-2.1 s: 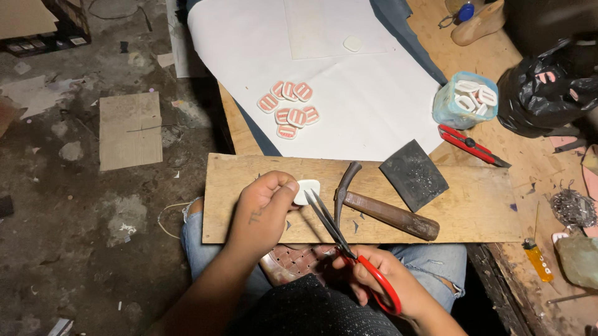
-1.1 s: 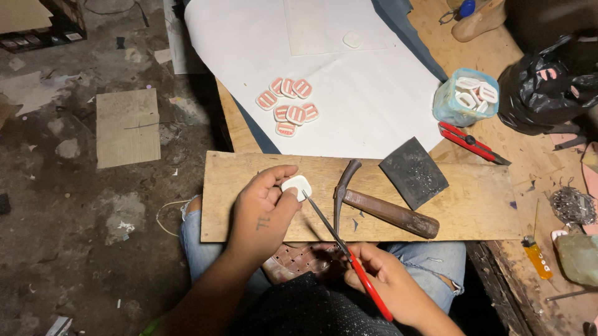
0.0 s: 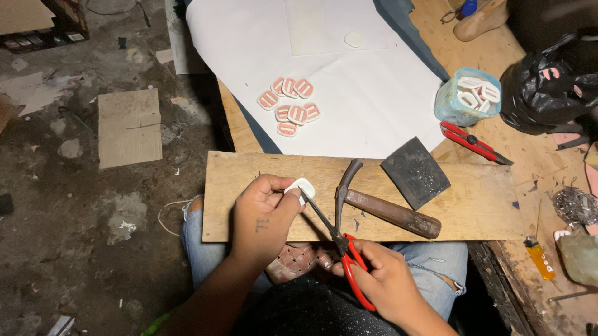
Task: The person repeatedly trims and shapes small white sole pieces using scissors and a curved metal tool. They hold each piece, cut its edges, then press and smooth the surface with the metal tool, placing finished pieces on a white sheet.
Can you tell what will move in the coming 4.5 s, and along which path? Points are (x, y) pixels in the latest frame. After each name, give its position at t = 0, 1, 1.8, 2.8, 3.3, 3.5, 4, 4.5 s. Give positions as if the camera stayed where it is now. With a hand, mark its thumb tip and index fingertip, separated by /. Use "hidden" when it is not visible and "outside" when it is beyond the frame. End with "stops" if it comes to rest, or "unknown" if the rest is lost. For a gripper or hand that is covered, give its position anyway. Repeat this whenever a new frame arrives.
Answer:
red-handled scissors: (344, 248) (347, 257) (344, 256) (342, 254) (421, 167) (419, 166) (424, 165) (424, 165)
cobbler's hammer with wooden handle: (377, 206) (377, 206) (377, 206) (377, 206) (377, 206) (377, 206) (370, 204) (365, 254)
white and pink slotted buckle piece: (300, 191) (303, 193) (303, 191) (304, 190) (297, 191) (303, 193) (309, 191) (319, 197)
left hand: (298, 193)/(298, 184) (292, 192)/(298, 181) (294, 192)/(298, 183) (291, 189)/(295, 179) (291, 196)/(284, 176) (295, 198)/(297, 182) (298, 197)/(297, 185) (310, 204)/(310, 194)
right hand: (348, 266)/(345, 249) (344, 273)/(324, 252) (339, 269)/(321, 252) (339, 269)/(324, 255) (420, 194)/(439, 178) (420, 183)/(436, 166) (363, 213)/(373, 192) (342, 256)/(337, 239)

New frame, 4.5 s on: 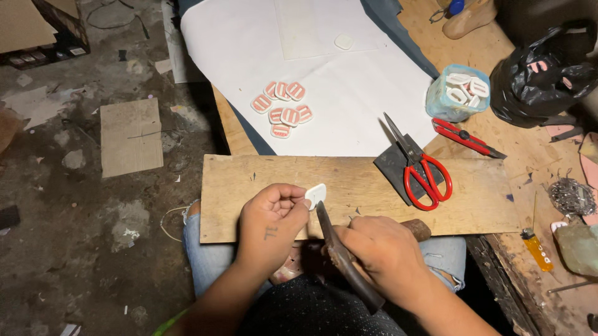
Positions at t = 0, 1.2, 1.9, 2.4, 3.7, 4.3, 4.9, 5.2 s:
cobbler's hammer with wooden handle: (360, 250) (367, 256) (374, 224) (355, 262) (373, 205) (350, 207) (361, 207) (352, 212)
white and pink slotted buckle piece: (315, 196) (323, 235) (330, 228) (321, 210) (310, 198) (312, 197) (317, 201) (318, 201)
left hand: (306, 203)/(306, 194) (312, 233)/(316, 227) (318, 229)/(322, 211) (309, 220)/(309, 214) (305, 213)/(307, 207) (303, 211)/(303, 200) (303, 212)/(306, 194) (305, 216)/(312, 204)
right hand: (338, 253)/(333, 236) (338, 264)/(347, 256) (344, 235)/(343, 219) (321, 263)/(336, 253) (362, 216)/(363, 195) (336, 220)/(338, 206) (345, 217)/(344, 199) (339, 220)/(339, 197)

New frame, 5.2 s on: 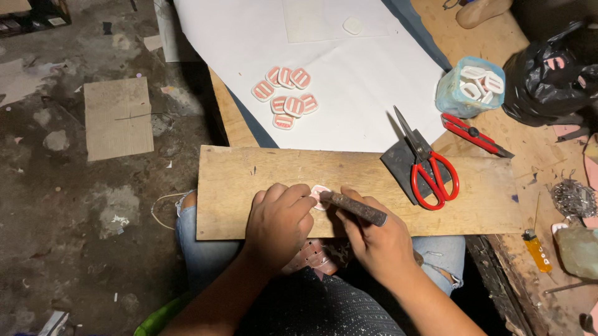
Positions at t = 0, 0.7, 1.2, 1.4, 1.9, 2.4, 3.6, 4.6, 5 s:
cobbler's hammer with wooden handle: (355, 209) (374, 202) (364, 258) (360, 257) (364, 258) (356, 261) (346, 206) (396, 243) (377, 245)
white and pink slotted buckle piece: (320, 197) (316, 189) (314, 198) (317, 202) (319, 208) (324, 208) (310, 207) (310, 201) (313, 217)
left hand: (306, 212)/(314, 200) (310, 195)/(309, 185) (306, 204)/(307, 183) (305, 210)/(310, 187) (308, 210)/(314, 193) (310, 217)/(319, 200) (307, 227)/(312, 213) (299, 201)/(301, 189) (311, 224)/(315, 212)
right hand: (341, 217)/(342, 193) (382, 218)/(393, 182) (344, 255)/(347, 222) (347, 256)/(343, 222) (348, 259)/(342, 224) (342, 258)/(334, 222) (331, 215)/(331, 189) (387, 242)/(370, 214) (349, 252)/(352, 249)

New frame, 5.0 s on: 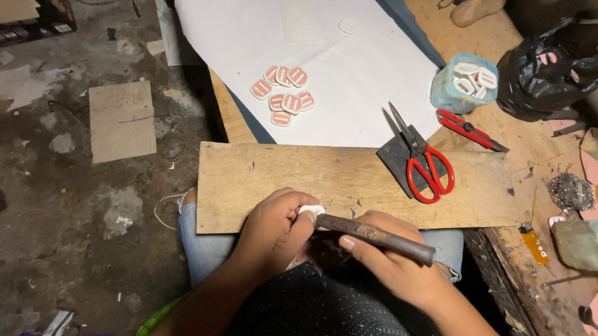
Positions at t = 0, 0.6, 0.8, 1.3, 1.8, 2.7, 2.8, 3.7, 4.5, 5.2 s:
cobbler's hammer with wooden handle: (374, 237) (356, 252) (353, 257) (358, 257) (358, 250) (370, 199) (357, 198) (344, 206) (371, 201) (373, 200)
white and pink slotted buckle piece: (311, 211) (308, 216) (307, 219) (309, 209) (315, 215) (310, 195) (310, 195) (310, 194) (307, 188) (405, 140)
left hand: (309, 218)/(313, 206) (304, 225)/(311, 221) (309, 227)/(315, 227) (306, 212)/(310, 205) (303, 223)/(311, 216) (292, 213)/(300, 199) (300, 214)/(303, 195) (304, 209)/(304, 188) (296, 192)/(297, 188) (309, 171)/(302, 174)
right hand: (346, 244)/(349, 242) (330, 255)/(336, 241) (331, 259)/(334, 243) (337, 259)/(341, 241) (330, 251)/(337, 237) (355, 213)/(358, 193) (341, 211)/(343, 190) (341, 222)/(329, 194) (354, 200)/(351, 174) (411, 143)/(411, 135)

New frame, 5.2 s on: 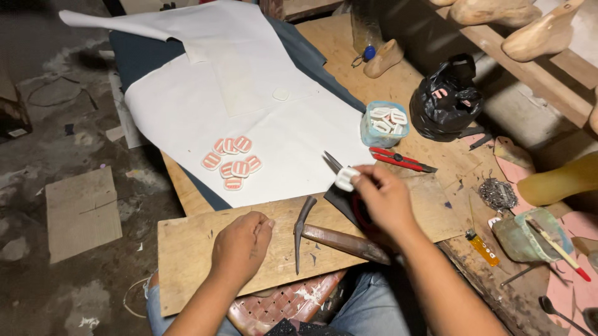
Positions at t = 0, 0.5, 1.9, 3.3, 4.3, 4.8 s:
red-handled scissors: (359, 194) (359, 194) (360, 188) (313, 272) (310, 278) (312, 279)
white and pink slotted buckle piece: (347, 178) (397, 119) stops
white and pink slotted buckle piece: (240, 169) (240, 169) (258, 213) (262, 220) (261, 226) (260, 227)
left hand: (271, 223)/(265, 227) (277, 228)/(266, 230) (259, 219)/(257, 202) (255, 224)/(253, 214) stops
right hand: (356, 178)/(355, 171) (410, 112)/(412, 111) (371, 207)/(379, 188) (319, 282)/(308, 286) (318, 286)/(303, 292) (316, 294)/(311, 295)

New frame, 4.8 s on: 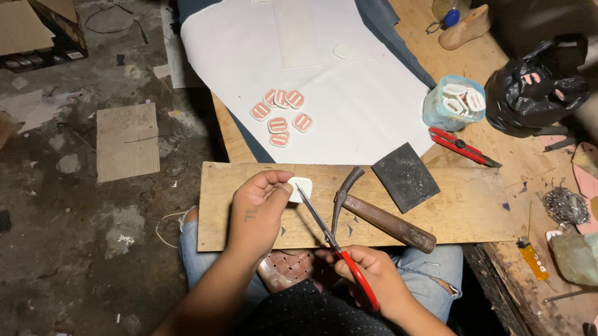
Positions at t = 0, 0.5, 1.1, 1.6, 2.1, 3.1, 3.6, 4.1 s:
left hand: (289, 188)/(293, 177) (291, 189)/(291, 172) (291, 194)/(293, 182) (292, 191)/(291, 188) (290, 190)/(291, 185) (284, 194)/(288, 189) (286, 194)/(288, 189) (290, 194)/(291, 183)
right hand: (338, 266)/(332, 265) (335, 268)/(332, 258) (332, 268)/(335, 252) (331, 266)/(328, 258) (330, 266)/(333, 259) (335, 267)/(334, 251) (337, 267)/(339, 250) (341, 271)/(326, 262)

